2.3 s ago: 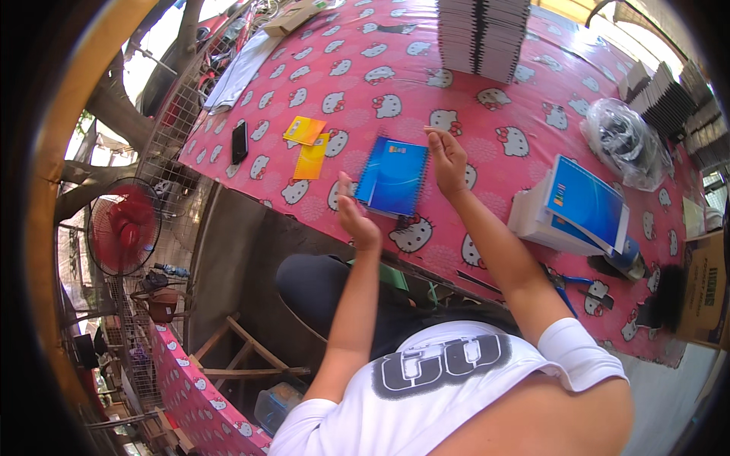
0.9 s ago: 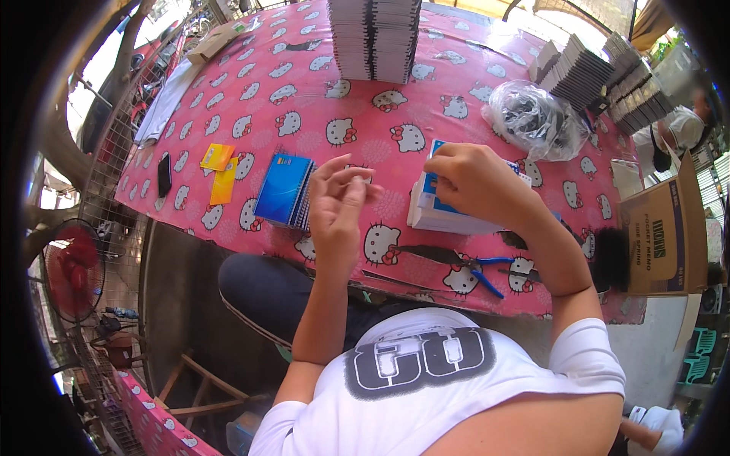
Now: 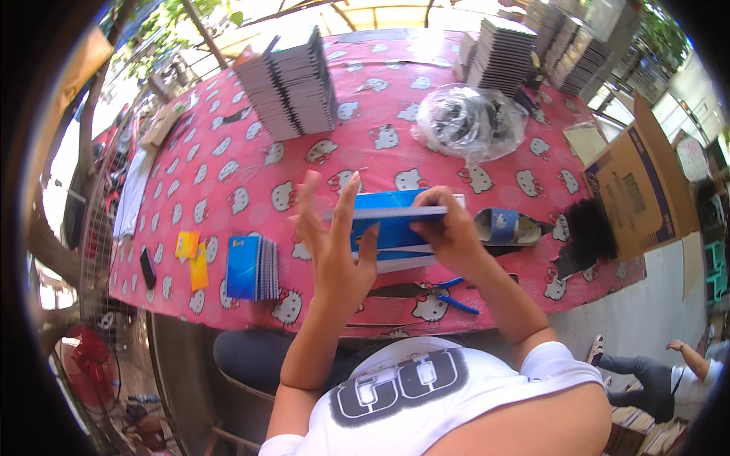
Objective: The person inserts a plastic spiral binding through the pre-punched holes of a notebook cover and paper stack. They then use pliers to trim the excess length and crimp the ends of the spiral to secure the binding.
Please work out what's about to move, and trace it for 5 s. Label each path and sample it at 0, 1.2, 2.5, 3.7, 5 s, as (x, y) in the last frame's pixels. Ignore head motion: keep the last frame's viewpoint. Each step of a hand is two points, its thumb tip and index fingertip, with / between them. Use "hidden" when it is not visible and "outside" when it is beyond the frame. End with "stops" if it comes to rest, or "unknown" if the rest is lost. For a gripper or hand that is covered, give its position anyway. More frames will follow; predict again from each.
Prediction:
black spiral coil: hidden (454, 201) (436, 208) (452, 209) (428, 198)
blue slide sandal: (506, 228) (506, 228) (506, 228) (503, 224) (412, 157)
left hand: (365, 218)/(362, 186) (404, 213)/(396, 199) (402, 217)/(396, 208) (411, 212)/(402, 186) (359, 202)/(343, 172)
right hand: (408, 227)/(415, 205) (448, 206)/(445, 188) (431, 218)/(434, 198) (514, 242)/(522, 216) (431, 164)/(421, 135)

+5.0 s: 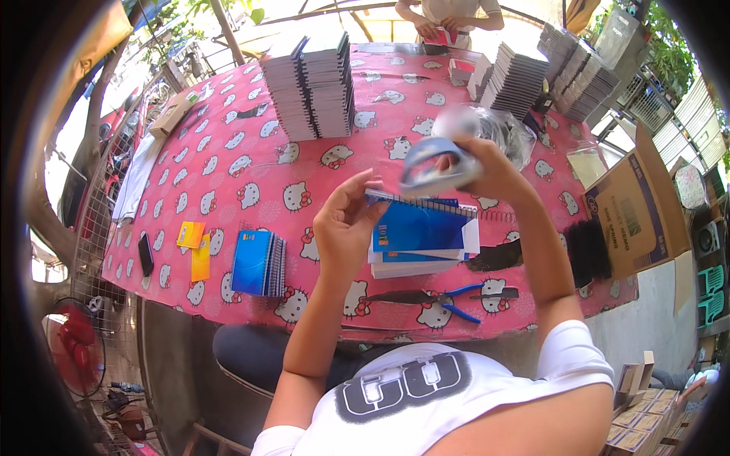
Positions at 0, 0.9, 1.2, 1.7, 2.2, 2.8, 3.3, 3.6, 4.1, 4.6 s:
blue notebook: (417, 223) (407, 218) (410, 221) (310, 209) (248, 263) stops
blue notebook: hidden (440, 226) (440, 226) (440, 226) (440, 226) (420, 218) (417, 218) (423, 224) stops
black spiral coil: (447, 207) (437, 218) (435, 224) (345, 245) (266, 264) stops
blue slide sandal: (439, 168) (506, 243) stops
left hand: (384, 205)/(372, 174) (426, 264)/(421, 249) (423, 263)/(416, 261) (265, 239)/(262, 251) (230, 271)/(221, 270) (293, 241)/(283, 227) (371, 204)/(354, 172) (385, 224)/(374, 185) (421, 225)/(425, 211) (428, 222)/(432, 212)
right hand: (453, 176)/(446, 148) (447, 311)/(457, 282) (442, 299)/(454, 271) (449, 305)/(454, 283) (395, 252)/(381, 244) (384, 244)/(372, 235) (423, 238)/(407, 208) (446, 230)/(454, 198) (440, 241)/(454, 200) (570, 244)/(573, 240)

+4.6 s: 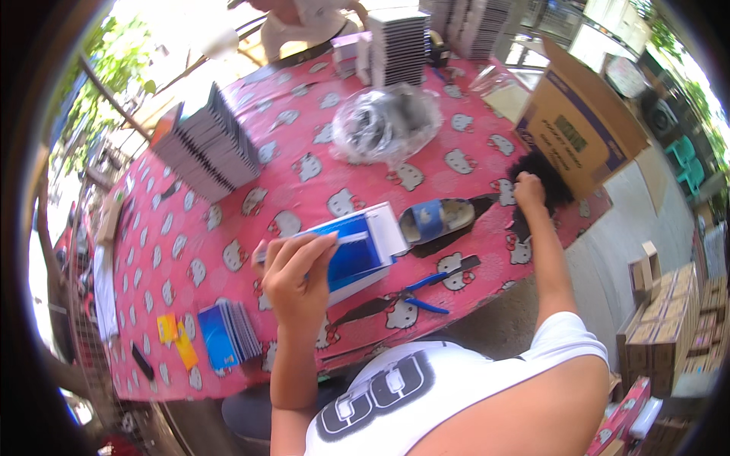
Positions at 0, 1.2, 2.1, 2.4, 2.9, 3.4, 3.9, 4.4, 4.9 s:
blue notebook: (333, 251) (329, 250) (331, 253) (313, 253) (334, 240) (339, 247) (332, 250) (295, 232) (317, 264)
black spiral coil: hidden (383, 226) (371, 230) (367, 229) (367, 221) (362, 214) (341, 218) (331, 203) (348, 245)
blue slide sandal: (436, 220) (436, 220) (436, 220) (436, 220) (400, 182) (334, 162) (328, 184) (432, 220) (432, 220)
blue-handled pliers: (419, 293) (419, 293) (419, 293) (419, 293) (419, 293) (419, 293) (419, 293) (419, 293) (382, 303)
left hand: (333, 247)/(331, 237) (351, 247)/(345, 233) (344, 253)/(336, 242) (338, 250)/(326, 241) (350, 235)/(323, 218) (306, 244)/(282, 224) (294, 252)/(272, 228) (327, 272)/(323, 267) (343, 291)/(332, 294)
right hand: (518, 184)/(519, 179) (381, 237)/(364, 217) (359, 238)/(362, 229) (452, 201)/(449, 185) (398, 164)/(382, 158) (369, 183)/(353, 162) (356, 187)/(333, 164) (430, 272)/(437, 243) (388, 322)/(383, 283)

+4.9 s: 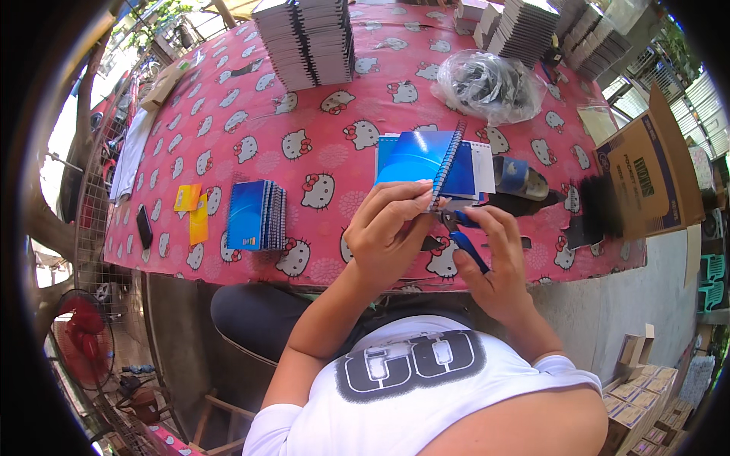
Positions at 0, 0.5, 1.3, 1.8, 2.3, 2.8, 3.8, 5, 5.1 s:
blue notebook: (416, 165) (326, 194) (257, 211) (244, 215) stops
blue notebook: (461, 173) (461, 173) (461, 173) (461, 173) (434, 151) (431, 157) (441, 159) (429, 164) (418, 164)
black spiral coil: (448, 163) (351, 179) (243, 200) (263, 213) stops
blue-handled pliers: (460, 231) (481, 252) stops
left hand: (431, 202)/(427, 196) (331, 204)/(309, 191) (217, 234)/(234, 217) (208, 230)/(201, 223) (308, 196)/(301, 177) (349, 163)/(348, 150) (390, 154)/(398, 108) (447, 160)/(445, 146) (449, 157)/(446, 141)
right hand: (459, 253)/(470, 212) (474, 258)/(483, 233) (258, 188)/(259, 168) (391, 196)/(376, 180) (402, 183)/(388, 176) (423, 143)/(408, 132) (470, 159)/(475, 125) (566, 182)/(567, 176) (546, 170)/(543, 158)

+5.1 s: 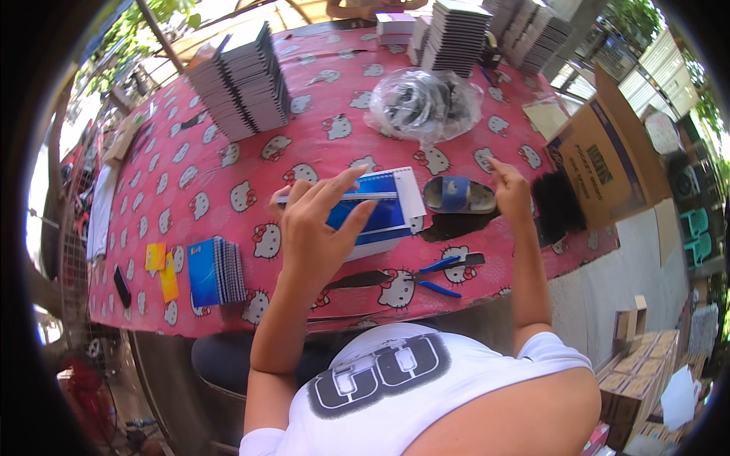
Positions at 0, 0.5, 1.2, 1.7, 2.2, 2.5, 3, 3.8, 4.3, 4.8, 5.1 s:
blue notebook: (346, 207) (352, 205) (352, 209) (353, 210) (352, 218) (361, 203) (370, 200) (362, 202) (361, 200) (363, 205) (355, 202)
black spiral coil: (493, 166) (414, 193) (414, 195) (400, 196) (407, 208) (402, 193) (424, 192) (406, 174) (377, 167) (389, 175) (345, 176)
blue slide sandal: (460, 196) (460, 196) (460, 196) (460, 196) (460, 196) (461, 186) (463, 148) (422, 114) (393, 135) (470, 211) (470, 211)
left hand: (368, 200)/(363, 184) (373, 201)/(364, 185) (373, 202)/(368, 191) (367, 209)/(366, 193) (362, 215)/(362, 201) (376, 203)/(370, 174) (384, 201)/(363, 187) (339, 188)/(317, 166) (316, 195)/(308, 175) (331, 197)/(321, 174) (329, 196)/(320, 172)
right hand: (492, 181)/(487, 170) (409, 202)/(400, 188) (409, 206)/(401, 187) (386, 199)/(391, 187) (437, 179)/(440, 167) (477, 206)/(483, 184) (435, 162)/(424, 143) (401, 159)/(385, 131) (416, 156)/(412, 128) (454, 207)/(472, 168) (352, 216)/(340, 178)

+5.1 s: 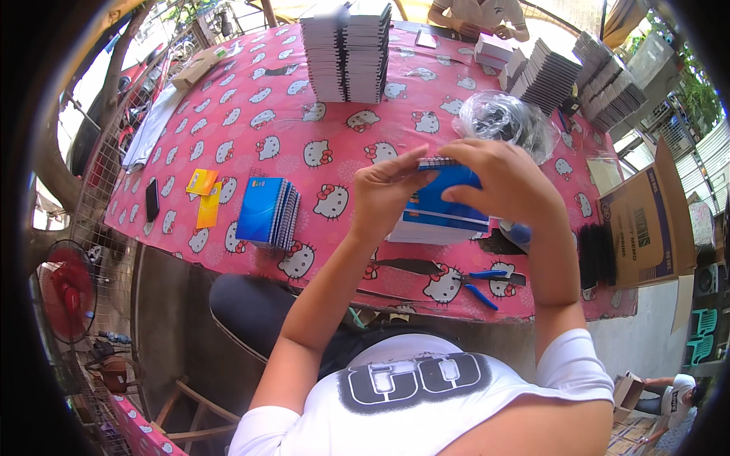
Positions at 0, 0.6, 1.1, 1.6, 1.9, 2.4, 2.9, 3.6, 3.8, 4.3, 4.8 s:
blue notebook: (445, 188) (452, 187) (425, 188) (364, 163) (258, 206) stops
blue notebook: hidden hidden (449, 198) (449, 198) (449, 198) (463, 192) (446, 192) (449, 191) stops
black spiral coil: (439, 163) (474, 174) (457, 190) (335, 200) (275, 208) stops
blue-handled pliers: (478, 285) (478, 285) (480, 259) (453, 276) (463, 286) stops
left hand: (428, 174)/(426, 149) (443, 174)/(439, 156) (446, 223)/(443, 215) (303, 185)/(294, 204) (231, 221)/(233, 229) (240, 197)/(226, 190) (429, 200)/(419, 154) (452, 191)/(451, 181) (459, 193)/(458, 183) (466, 199)/(464, 186) (468, 201)/(463, 185)
right hand: (448, 197)/(446, 160) (483, 269)/(494, 237) (467, 274)/(482, 242) (448, 287)/(453, 264) (471, 283)/(473, 266) (484, 189)/(498, 179) (457, 202)/(477, 177) (538, 209)/(546, 201) (573, 240)/(579, 242) (512, 208)/(511, 191) (495, 209)/(497, 191)

